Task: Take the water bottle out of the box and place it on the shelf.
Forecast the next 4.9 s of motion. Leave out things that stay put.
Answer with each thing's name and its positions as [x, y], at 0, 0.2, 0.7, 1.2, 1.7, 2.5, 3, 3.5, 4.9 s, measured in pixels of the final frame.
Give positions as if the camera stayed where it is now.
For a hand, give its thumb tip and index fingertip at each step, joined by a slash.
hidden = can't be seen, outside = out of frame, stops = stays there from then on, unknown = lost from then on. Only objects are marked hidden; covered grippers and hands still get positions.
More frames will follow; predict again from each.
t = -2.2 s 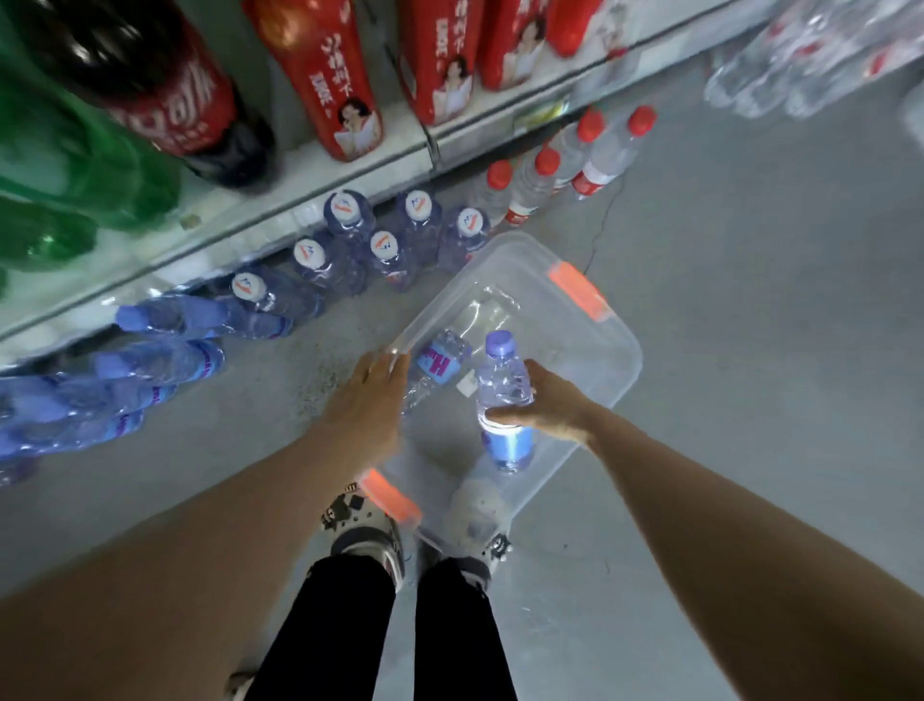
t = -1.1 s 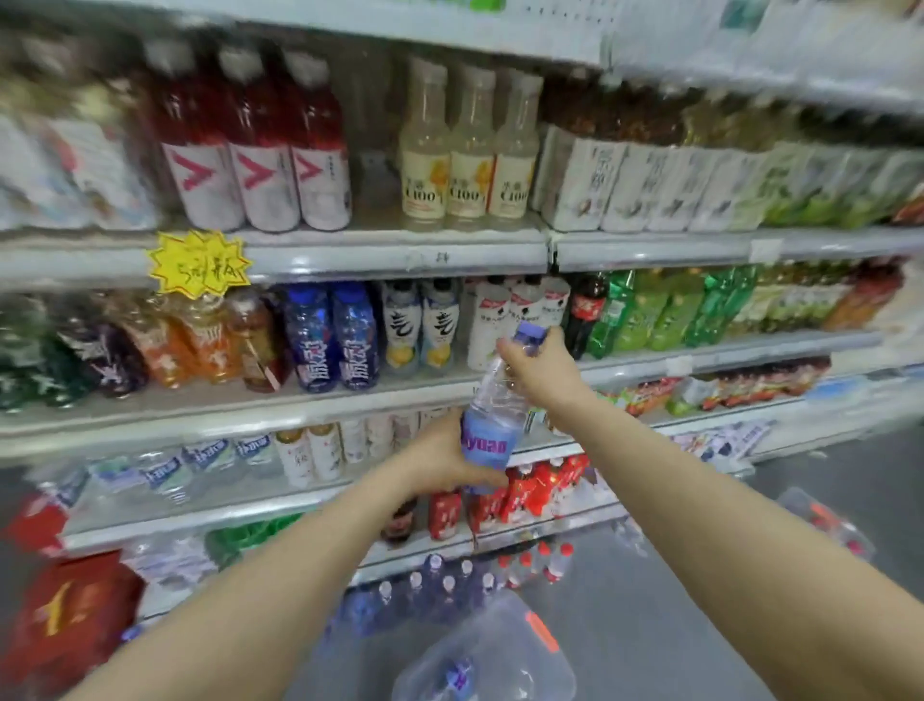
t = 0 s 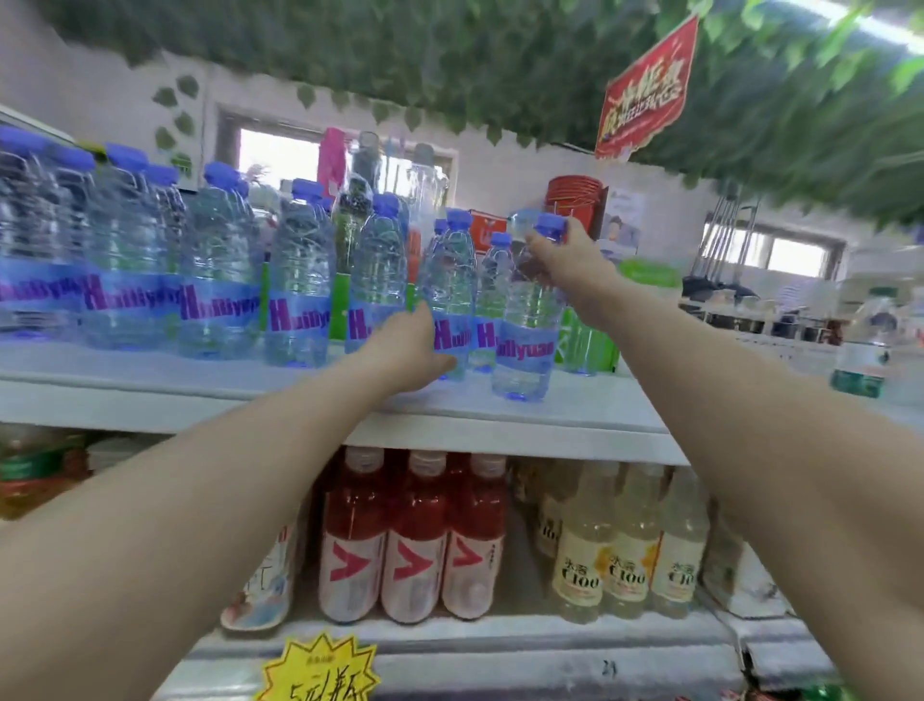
blue-capped Huiliyuan water bottle: [530, 311] [528, 310] [524, 308] [511, 306] stops
left hand: [454, 354]/[421, 302] [466, 357]/[417, 300] [460, 363]/[410, 322] [458, 361]/[409, 316] [458, 365]/[413, 325] [614, 577]/[600, 505] outside outside outside
right hand: [525, 237]/[537, 236] [508, 240]/[564, 197] [499, 262]/[541, 220] [485, 275]/[518, 220] [489, 274]/[526, 216] [710, 548]/[704, 494] outside outside outside

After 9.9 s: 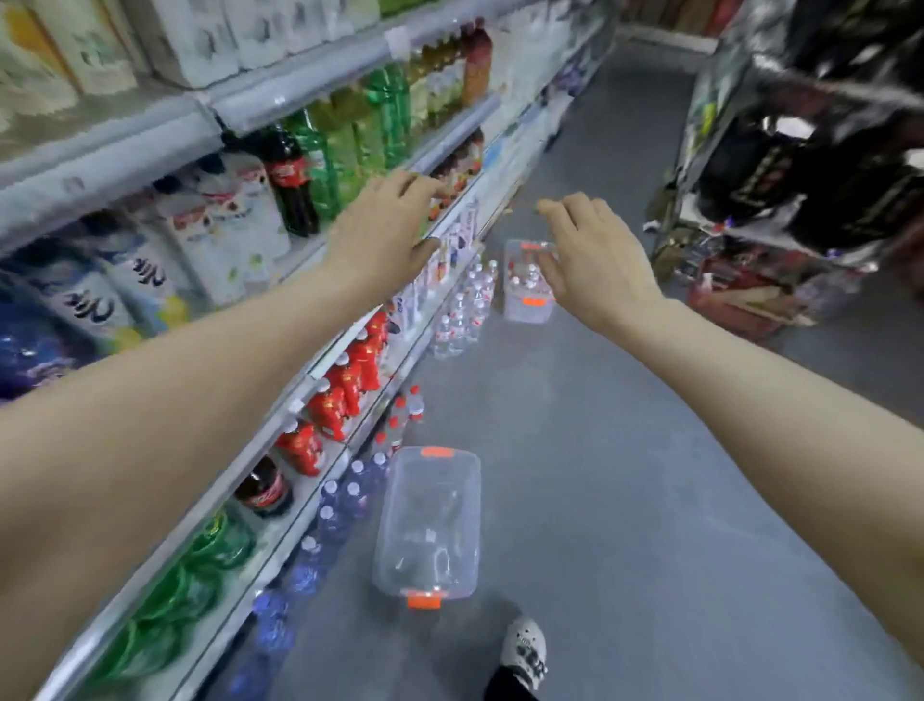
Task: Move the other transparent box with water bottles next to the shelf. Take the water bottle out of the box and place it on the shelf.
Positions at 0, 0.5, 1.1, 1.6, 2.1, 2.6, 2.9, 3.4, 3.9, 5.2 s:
white-capped Wahaha water bottle with red label: hidden hidden hidden [532, 266] [532, 266] [528, 271] [531, 257] [560, 152] [567, 18] outside
left hand: [434, 239]/[440, 195] [629, 196]/[634, 166] [602, 126]/[604, 106] [558, 162]/[550, 155] [535, 259]/[527, 253] [535, 287]/[526, 289] [531, 285]/[526, 283] [563, 179]/[546, 174] [571, 64]/[554, 58] outside
right hand: [548, 256]/[548, 216] [701, 209]/[704, 184] [645, 133]/[643, 120] [583, 153]/[576, 149] [545, 245]/[541, 242] [526, 272]/[527, 270] [533, 258]/[532, 254] [556, 132]/[559, 133] [560, 5]/[554, 3] outside

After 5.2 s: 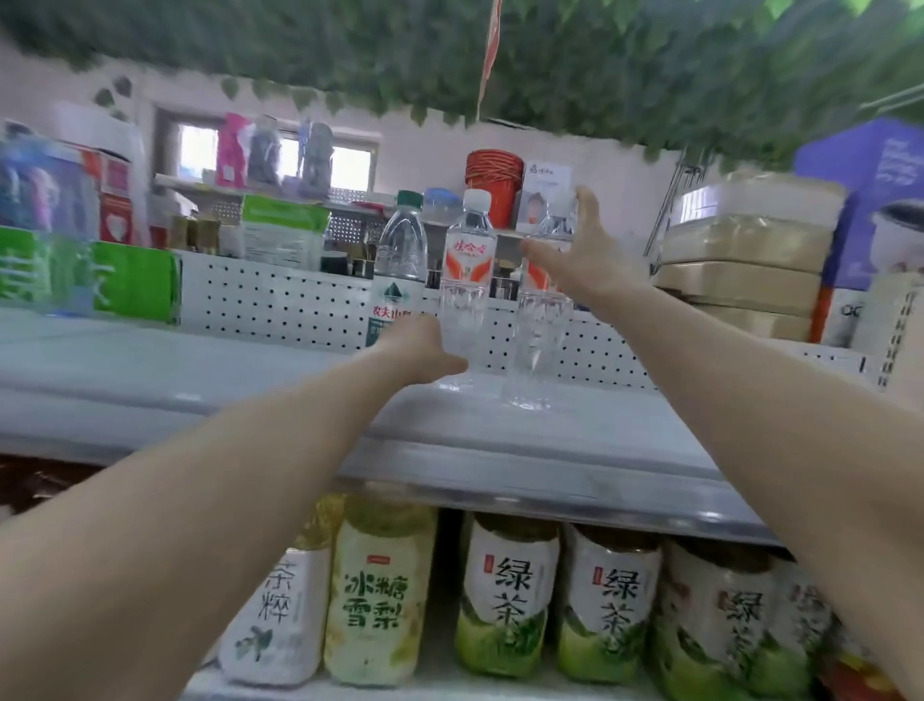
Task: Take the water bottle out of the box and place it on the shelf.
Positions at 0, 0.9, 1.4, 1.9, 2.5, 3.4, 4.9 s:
left hand: [463, 361]/[432, 356] [467, 369]/[432, 338] [605, 400]/[581, 332] outside outside outside unknown
right hand: [520, 242]/[571, 190] [504, 242]/[543, 191] [671, 406]/[677, 346] outside outside outside outside

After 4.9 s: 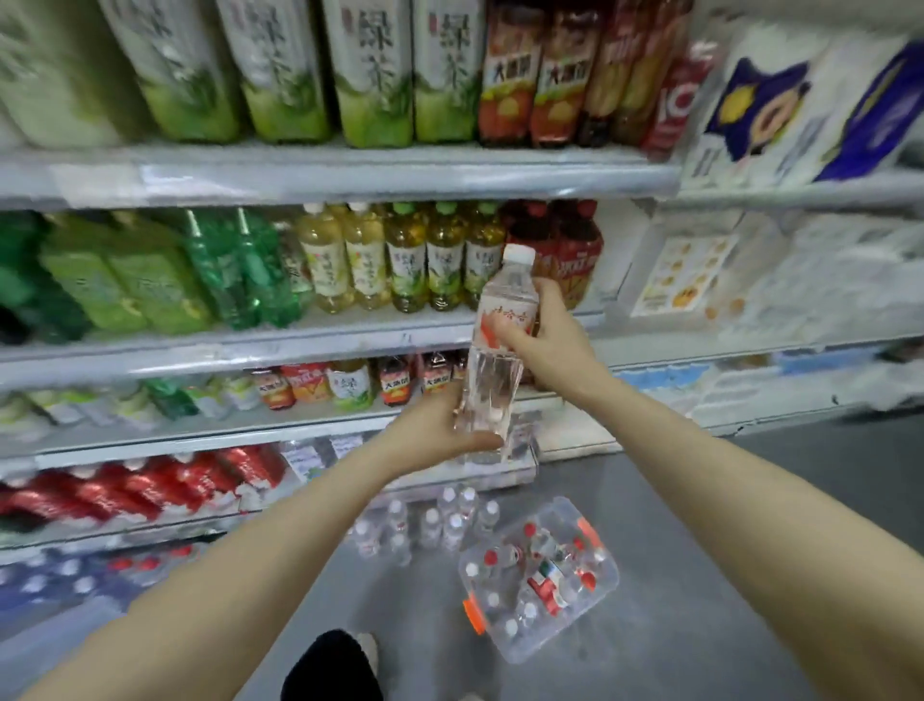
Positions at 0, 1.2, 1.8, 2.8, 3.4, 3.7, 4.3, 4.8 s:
white-capped Wahaha water bottle with red label: [498, 354] outside outside outside stops
left hand: [506, 437]/[487, 389] outside outside outside outside [513, 236]/[509, 186] [493, 576]/[496, 542] [497, 604]/[494, 591]
right hand: [489, 316]/[518, 281] outside outside outside outside [590, 240]/[599, 205] [557, 574]/[547, 538] [522, 613]/[527, 597]

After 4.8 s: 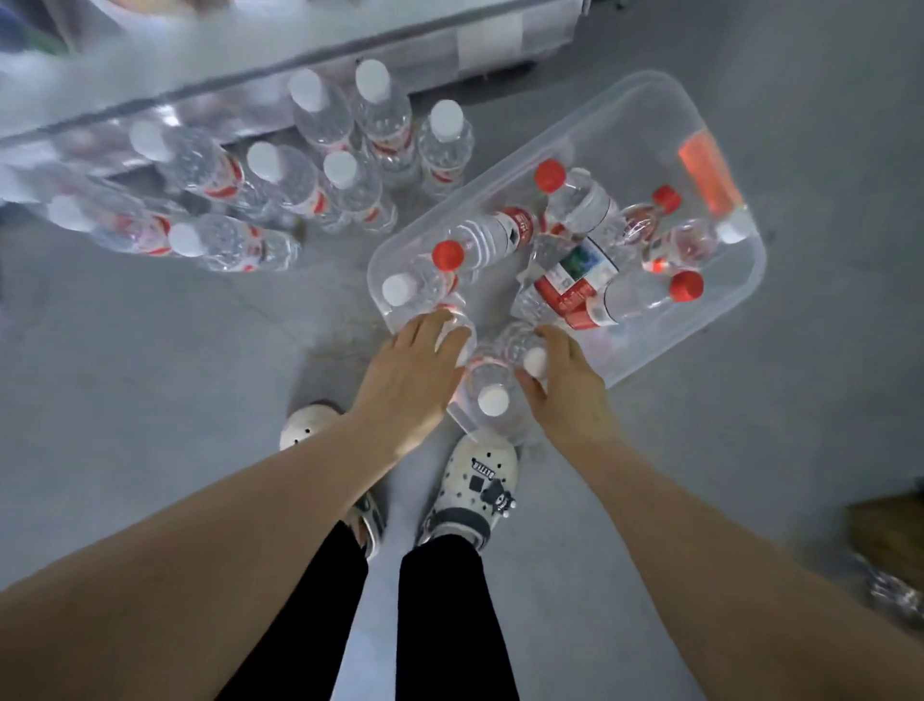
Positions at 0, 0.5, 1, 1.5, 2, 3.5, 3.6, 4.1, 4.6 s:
white-capped Wahaha water bottle with red label: [523, 350] [555, 346] hidden hidden hidden hidden hidden hidden hidden
left hand: [461, 369]/[458, 336] [438, 384]/[455, 332] unknown
right hand: [520, 369]/[535, 335] [554, 357]/[572, 324] unknown

